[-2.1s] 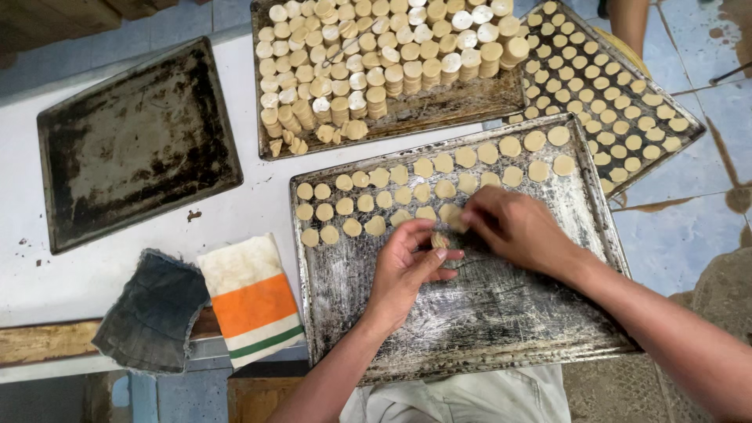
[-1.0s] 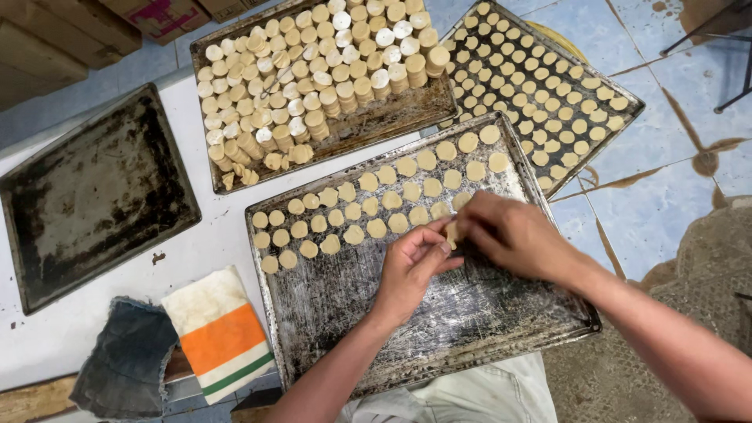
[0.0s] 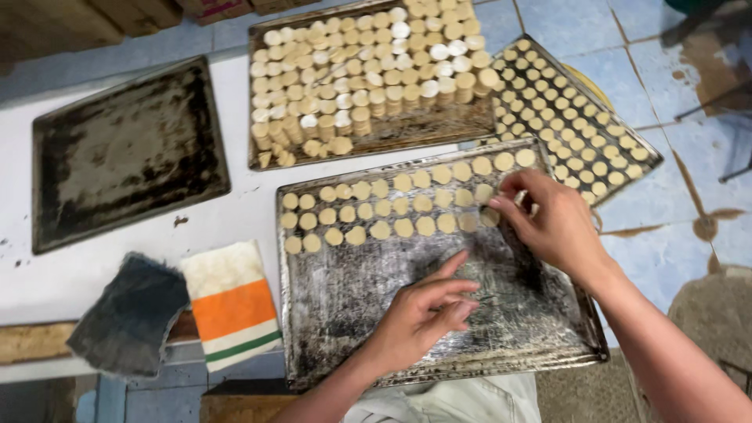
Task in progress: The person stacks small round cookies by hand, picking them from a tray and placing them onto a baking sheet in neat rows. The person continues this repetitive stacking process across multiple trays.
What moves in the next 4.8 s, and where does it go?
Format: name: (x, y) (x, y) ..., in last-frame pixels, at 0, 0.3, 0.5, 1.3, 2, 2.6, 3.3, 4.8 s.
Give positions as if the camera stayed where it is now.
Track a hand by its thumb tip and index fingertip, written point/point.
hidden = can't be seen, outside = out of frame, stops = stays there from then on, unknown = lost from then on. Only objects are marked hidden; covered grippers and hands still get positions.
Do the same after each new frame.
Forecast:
stack of round cookies: (361, 121) (361, 121) (347, 115) (298, 309) (278, 324) (307, 308) (330, 301) (386, 284)
left hand: (465, 306)/(478, 288) (363, 330)/(377, 307) (341, 337)/(354, 316) (297, 318)/(295, 291) (273, 321)/(281, 312) (307, 313)/(309, 289) (329, 307)/(332, 281) (388, 292)/(392, 270)
right hand: (493, 204)/(508, 194) (353, 152)/(356, 118) (339, 137)/(341, 117) (303, 307)/(306, 303) (292, 280)/(296, 277) (332, 273)/(344, 263) (350, 285)/(357, 281) (414, 261)/(418, 258)

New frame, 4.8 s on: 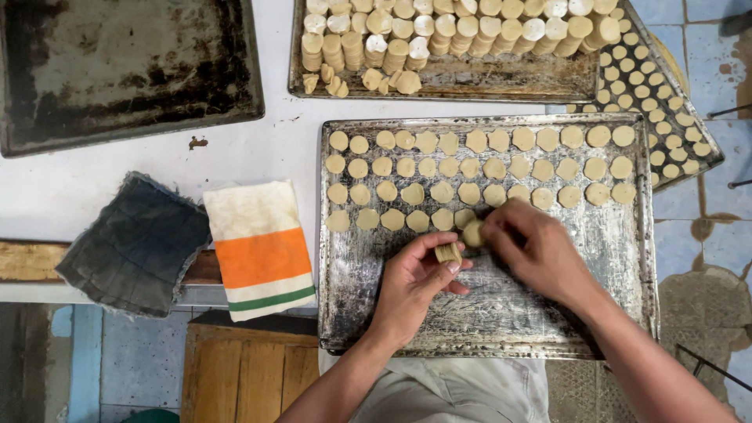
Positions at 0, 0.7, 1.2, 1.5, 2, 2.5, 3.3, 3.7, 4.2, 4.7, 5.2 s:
stack of round cookies: (447, 253) (484, 257) (503, 260) (514, 258) (536, 259) (560, 266) (576, 264) (573, 266) (560, 267) (548, 259) hidden
left hand: (455, 264)/(459, 239) (493, 270)/(499, 245) (508, 272)/(514, 249) (518, 270)/(525, 246) (541, 270)/(548, 247) (558, 278)/(558, 271) (568, 276)/(565, 274) (566, 279)/(561, 278) (554, 274)/(559, 276) (546, 269)/(546, 268) (549, 264)/(560, 257)
right hand: (487, 235)/(488, 230) (522, 246)/(524, 241) (526, 264)/(528, 261) (538, 259)/(544, 254) (584, 251)/(582, 245) (582, 276)/(581, 276) (609, 266)/(606, 261) (606, 272)/(604, 266) (596, 257)/(600, 252) (618, 257)/(617, 252) (617, 279)/(622, 265)

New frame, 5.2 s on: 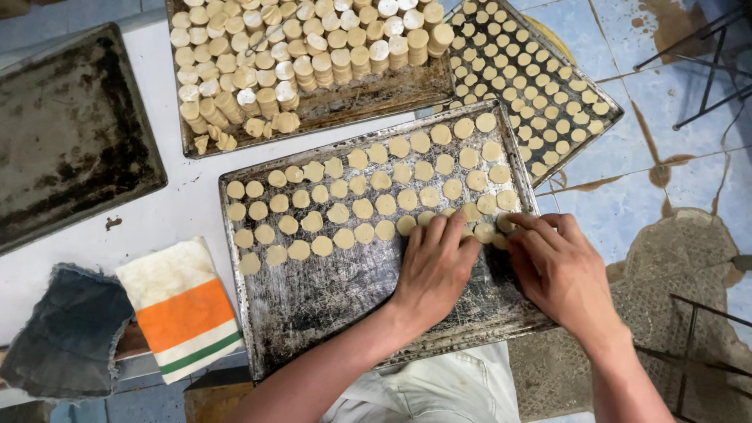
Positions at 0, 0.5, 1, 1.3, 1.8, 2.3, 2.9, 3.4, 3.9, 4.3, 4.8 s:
white-topped stack of round cookies: (287, 95) (287, 95) (287, 95) (287, 95) (295, 96) (316, 82) (285, 310) (262, 332) (259, 327) (268, 327) (278, 325)
left hand: (457, 255)/(464, 246) (468, 260)/(467, 241) (450, 338)/(455, 315) (409, 351)/(407, 326) (384, 356)/(381, 333) (370, 349)/(367, 326) (297, 317)/(292, 281) (276, 335)/(276, 308) (270, 330)/(266, 308) (281, 329)/(277, 307) (293, 327)/(291, 305)
right hand: (514, 255)/(513, 240) (524, 255)/(524, 239) (372, 161)/(374, 163) (307, 118)/(290, 100) (292, 107)/(292, 86) (306, 91)/(313, 70) (302, 315)/(285, 286) (277, 327)/(278, 325) (275, 314)/(280, 307) (292, 305)/(303, 298) (310, 282)/(310, 273)

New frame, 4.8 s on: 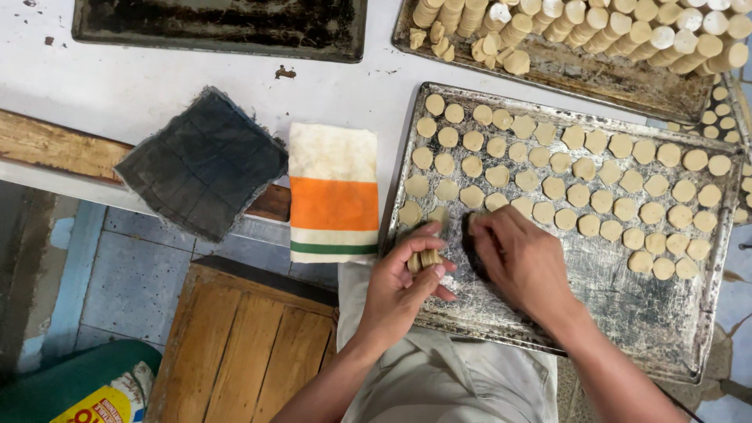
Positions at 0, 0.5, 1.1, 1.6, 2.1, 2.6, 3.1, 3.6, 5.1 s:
white-topped stack of round cookies: (424, 260) (449, 268) (469, 269) (493, 269) (521, 270) (536, 276) (519, 276) (545, 282) (387, 283)
left hand: (440, 270)/(445, 247) (466, 279)/(473, 255) (482, 278)/(487, 254) (500, 282)/(505, 257) (516, 282)/(514, 256) (530, 287)/(527, 283) (511, 284)/(510, 285) (541, 294)/(537, 293) (383, 289)/(392, 286)
right hand: (477, 235)/(479, 226) (508, 242)/(520, 243) (515, 254)/(514, 249) (519, 275)/(520, 270) (556, 263)/(558, 263) (554, 286)/(556, 278) (555, 278)/(559, 270) (563, 291)/(564, 289) (405, 270)/(411, 267)

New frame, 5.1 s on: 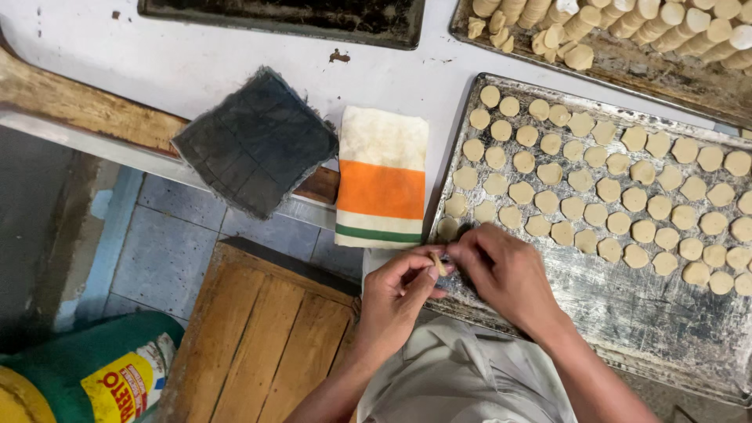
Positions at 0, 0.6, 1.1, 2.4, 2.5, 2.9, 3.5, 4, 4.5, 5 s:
white-topped stack of round cookies: (438, 264) (449, 276) (472, 266) (508, 279) (514, 284) (518, 280) (523, 274) hidden hidden hidden
left hand: (434, 271)/(442, 269) (456, 278)/(467, 249) (472, 272)/(465, 228) (500, 281)/(506, 285) (511, 285)/(515, 283) (534, 300)/(538, 295) (513, 286)/(516, 284) (534, 311)/(541, 306) (538, 310)/(544, 301) (531, 293)/(535, 281)
right hand: (456, 253)/(461, 251) (494, 251)/(503, 251) (497, 273)/(490, 264) (558, 263)/(563, 262) (539, 288)/(549, 280) (575, 272)/(582, 270) (545, 275)/(547, 272) (588, 287)/(590, 284) (619, 281)/(631, 281) outside

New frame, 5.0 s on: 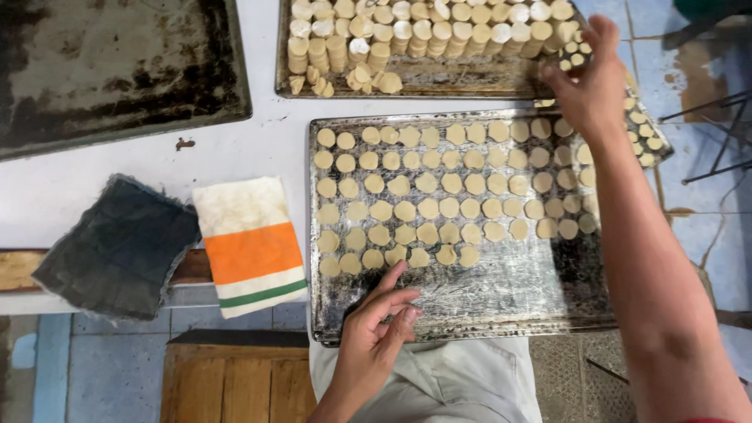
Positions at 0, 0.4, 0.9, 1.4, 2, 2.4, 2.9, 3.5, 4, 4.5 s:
stack of round cookies: (560, 36) (544, 55) (465, 292) (441, 299) (445, 306) (447, 305) (468, 304) (490, 301) (511, 293) (528, 298)
left hand: (410, 308)/(417, 293) (417, 303)/(424, 291) (469, 314)/(468, 259) (450, 310)/(453, 285) (459, 310)/(462, 306) (458, 307)/(461, 307) (478, 319)/(481, 287) (499, 313)/(503, 291) (517, 306)/(520, 281) (529, 309)/(536, 286)
right hand: (547, 74)/(589, 19) (529, 68)/(548, 48) (475, 313)/(471, 270) (467, 304)/(469, 303) (480, 302)/(479, 304) (479, 301)/(480, 296) (512, 280)/(518, 274) (531, 280)/(535, 277) (557, 266)/(569, 267) (558, 303)/(558, 302)

